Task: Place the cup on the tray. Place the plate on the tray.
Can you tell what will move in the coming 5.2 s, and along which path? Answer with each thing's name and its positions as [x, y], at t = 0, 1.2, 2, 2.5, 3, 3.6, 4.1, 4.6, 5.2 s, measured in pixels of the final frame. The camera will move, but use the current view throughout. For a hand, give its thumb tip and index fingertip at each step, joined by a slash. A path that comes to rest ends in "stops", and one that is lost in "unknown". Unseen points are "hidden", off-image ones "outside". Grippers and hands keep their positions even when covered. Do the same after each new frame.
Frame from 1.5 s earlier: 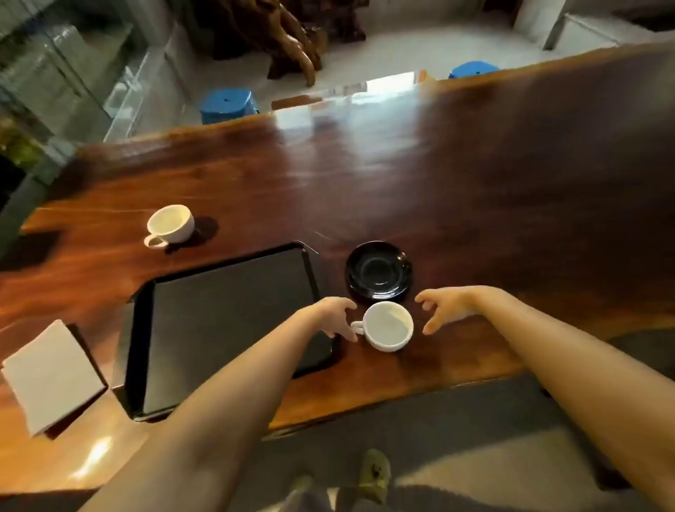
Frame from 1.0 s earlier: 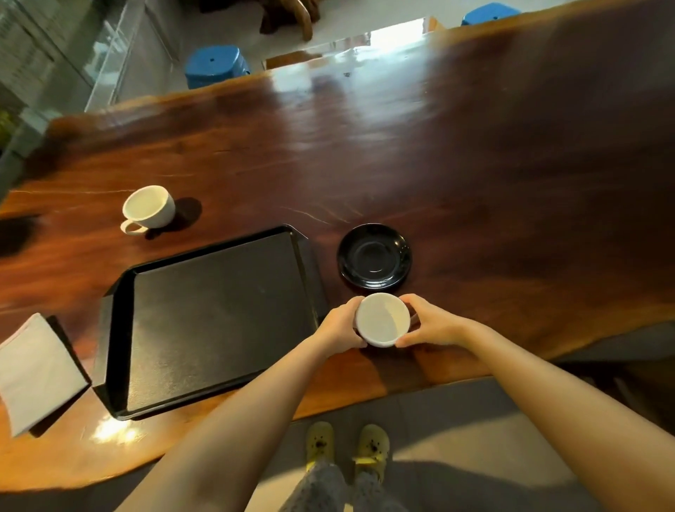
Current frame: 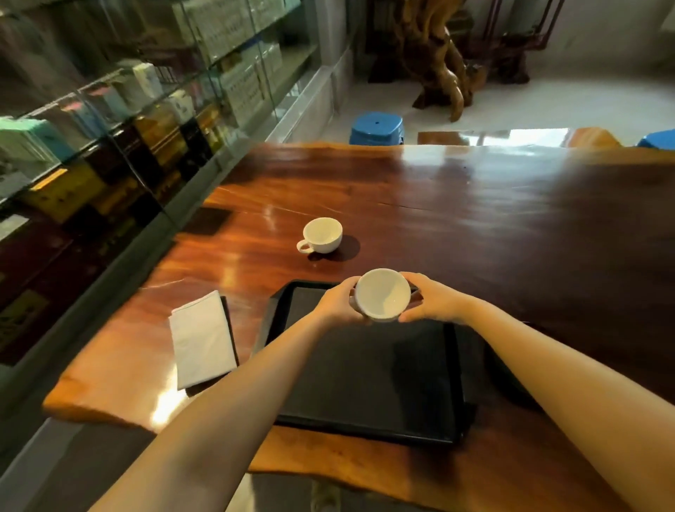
small white cup: [382, 295] [317, 302] stops
large white cup: [323, 235] [323, 235] [324, 233] [325, 234] [361, 235] [405, 298] [409, 306] stops
black plate: [517, 372] [517, 372] [517, 372] [517, 372] [517, 372] [517, 372] [517, 372] [517, 372] [533, 362]
left hand: [374, 321]/[366, 280] [296, 309]/[300, 289] [310, 253]/[303, 238] [314, 250]/[314, 235] [355, 254]/[347, 235] [394, 322]/[388, 296] [399, 330]/[393, 302] [412, 299]/[409, 283] [508, 331]/[499, 311]
right hand: [394, 318]/[385, 280] [342, 306]/[335, 284] [329, 254]/[337, 236] [328, 253]/[338, 229] [364, 258]/[372, 227] [411, 325]/[415, 288] [417, 335]/[422, 298] [466, 328]/[465, 308] [582, 373]/[585, 353]

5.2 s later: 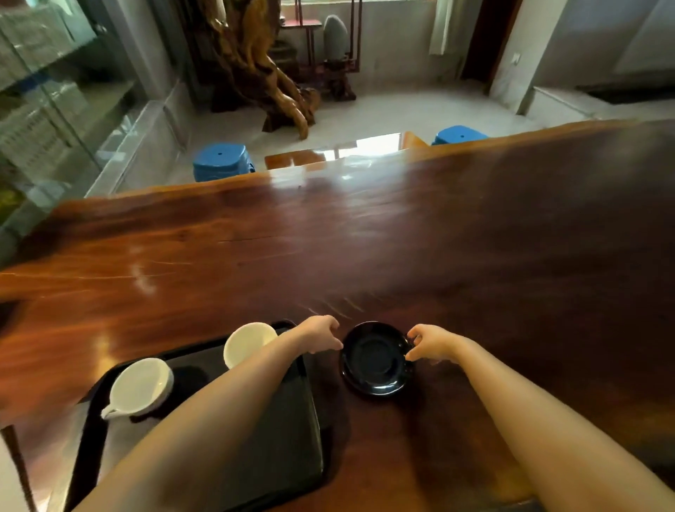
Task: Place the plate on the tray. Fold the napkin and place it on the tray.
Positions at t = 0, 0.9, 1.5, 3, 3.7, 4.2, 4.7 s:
black plate: [377, 359] [372, 350] [278, 338] [143, 481] stops
white cloth napkin: [11, 480] [11, 480] [11, 480] [11, 480] outside outside outside
left hand: [341, 343]/[335, 324] [340, 360]/[339, 332] [243, 362]/[239, 331] [66, 485]/[75, 469] outside outside outside
right hand: [407, 357]/[410, 335] [411, 362]/[401, 340] [320, 337]/[306, 318] [175, 440]/[185, 424] outside outside outside

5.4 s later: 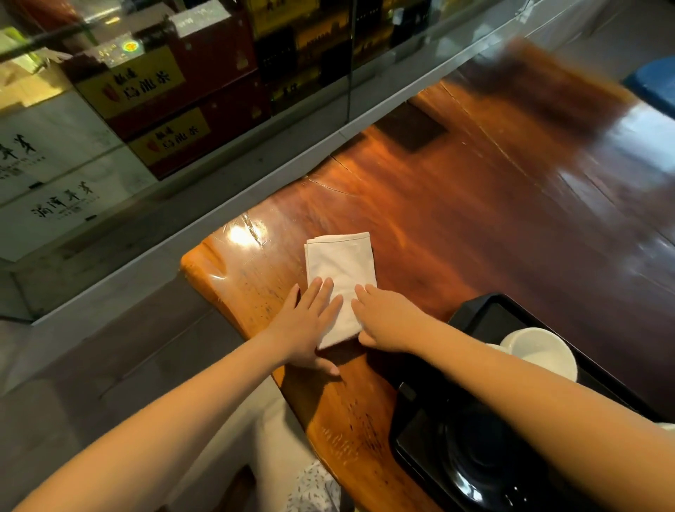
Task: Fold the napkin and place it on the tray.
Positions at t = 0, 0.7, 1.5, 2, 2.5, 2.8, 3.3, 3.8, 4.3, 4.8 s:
white cloth napkin: [341, 285] [348, 258] [351, 263] [347, 264] [345, 262] [349, 260] [360, 260] [483, 255] outside outside
left hand: [341, 362]/[340, 292] [335, 243]/[320, 228] [340, 255]/[334, 229] [309, 272]/[298, 261] [329, 257]/[318, 253] [331, 246]/[322, 242] [345, 251]/[340, 237] [465, 222]/[461, 227] outside outside
right hand: [356, 325]/[356, 304] [373, 260]/[378, 263] [355, 271]/[361, 238] [365, 254]/[380, 232] [367, 261]/[371, 235] [373, 247]/[378, 235] [388, 231]/[388, 228] [536, 234]/[533, 226] outside outside

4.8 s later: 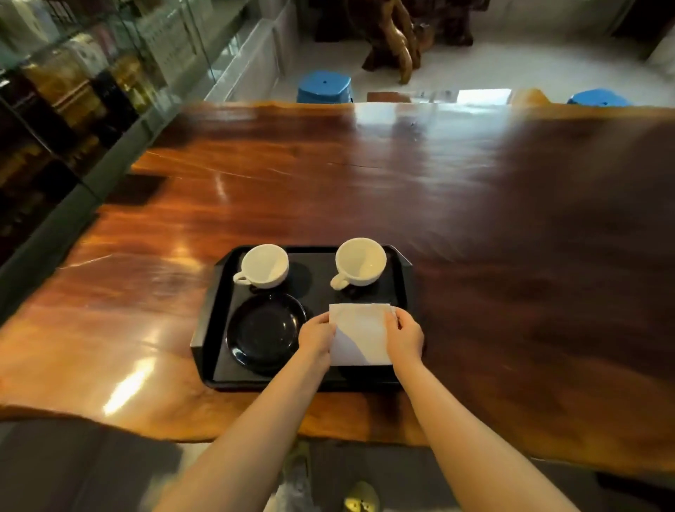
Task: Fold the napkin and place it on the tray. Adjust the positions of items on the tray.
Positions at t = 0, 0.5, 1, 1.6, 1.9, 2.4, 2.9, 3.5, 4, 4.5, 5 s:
small white cup: [265, 266] [265, 266] [265, 266] [265, 266] [265, 266] [265, 266] [265, 266] [265, 265] [280, 262] stops
left hand: [335, 328]/[340, 314] [332, 333]/[322, 315] [344, 339]/[330, 308] [346, 276]/[340, 248] [342, 273]/[344, 245] [340, 339]/[336, 299] [338, 336]/[328, 299] [251, 287]/[248, 256] [261, 279]/[258, 247] [254, 326]/[245, 300] [264, 353]/[238, 318]
right hand: [392, 311]/[384, 311] [381, 328]/[393, 306] [370, 340]/[389, 311] [362, 282]/[376, 253] [354, 285]/[376, 256] [376, 332]/[390, 306] [369, 328]/[382, 298] [272, 288]/[291, 259] [283, 285]/[302, 262] [300, 320]/[306, 301] [334, 351]/[343, 312]

